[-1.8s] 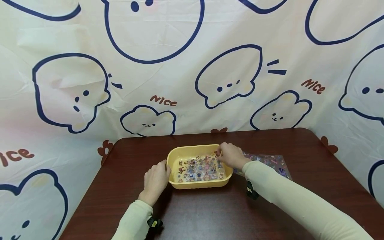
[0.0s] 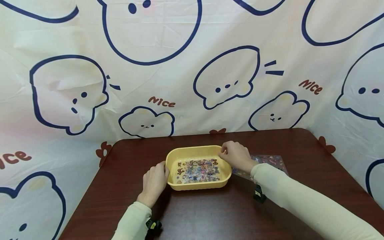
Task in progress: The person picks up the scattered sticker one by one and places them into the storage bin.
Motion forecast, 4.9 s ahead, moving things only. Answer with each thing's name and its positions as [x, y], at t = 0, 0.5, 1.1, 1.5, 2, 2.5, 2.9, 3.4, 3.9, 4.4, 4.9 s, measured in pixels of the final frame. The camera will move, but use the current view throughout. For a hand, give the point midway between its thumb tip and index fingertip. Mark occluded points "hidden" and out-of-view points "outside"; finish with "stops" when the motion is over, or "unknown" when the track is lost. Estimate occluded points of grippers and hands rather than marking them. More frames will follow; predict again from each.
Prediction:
right hand: [216, 154] [219, 153] [224, 152] [229, 151] [237, 151] [242, 153] [247, 154] [252, 159] [253, 161] stops

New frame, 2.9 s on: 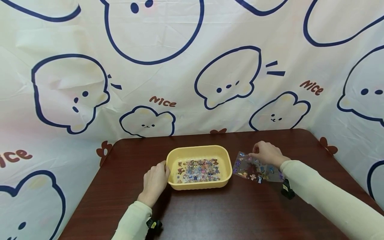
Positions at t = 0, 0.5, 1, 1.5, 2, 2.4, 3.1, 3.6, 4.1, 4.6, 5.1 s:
clear sticker sheet with colorful border: [250, 167] [250, 167] [249, 167] [249, 167] [248, 167] [248, 166] [248, 164] [248, 160] [246, 158] [246, 155] [248, 152]
right hand: [247, 155] [253, 159] [254, 161] [255, 162] [255, 163] [255, 161] [255, 160] [254, 157] [253, 156] [252, 153] [254, 151]

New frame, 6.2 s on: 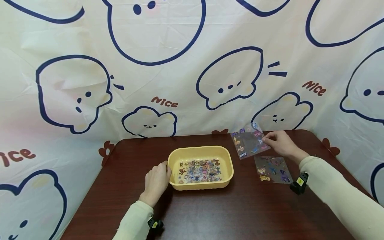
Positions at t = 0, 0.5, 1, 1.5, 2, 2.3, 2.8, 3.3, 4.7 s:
clear sticker sheet with colorful border: [250, 141] [248, 137] [243, 138] [236, 142] [231, 148] [228, 151] [222, 155] [216, 161] [209, 168]
right hand: [259, 141] [257, 137] [252, 138] [246, 143] [241, 149] [238, 151] [231, 155] [225, 160] [218, 167]

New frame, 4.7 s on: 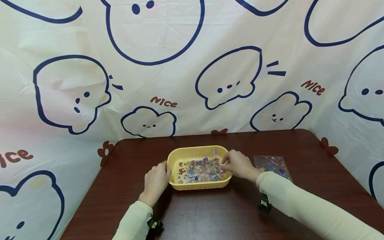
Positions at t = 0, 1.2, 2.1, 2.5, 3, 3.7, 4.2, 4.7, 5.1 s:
right hand: [217, 167] [223, 159] [235, 155] [241, 154] [246, 154] [253, 156] [255, 157] [259, 159] [261, 161]

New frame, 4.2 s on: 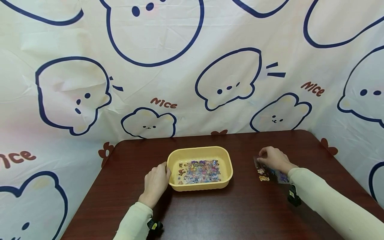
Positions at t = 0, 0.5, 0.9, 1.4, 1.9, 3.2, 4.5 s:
clear sticker sheet with yellow and purple ponies: [272, 171] [272, 171] [273, 171] [272, 173] [270, 174] [265, 173] [263, 167]
right hand: [255, 158] [259, 160] [261, 162] [262, 164] [262, 163] [267, 162] [266, 158]

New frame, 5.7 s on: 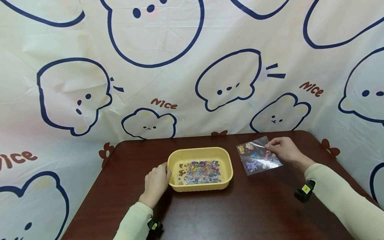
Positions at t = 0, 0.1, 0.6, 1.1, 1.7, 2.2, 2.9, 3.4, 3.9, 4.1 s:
clear sticker sheet with yellow and purple ponies: [259, 156] [258, 155] [251, 152] [240, 152] [228, 155] [220, 160] [211, 165] [207, 168] stops
right hand: [262, 148] [261, 147] [255, 145] [245, 145] [233, 148] [225, 152] [216, 156] [211, 160] [210, 162] [211, 163]

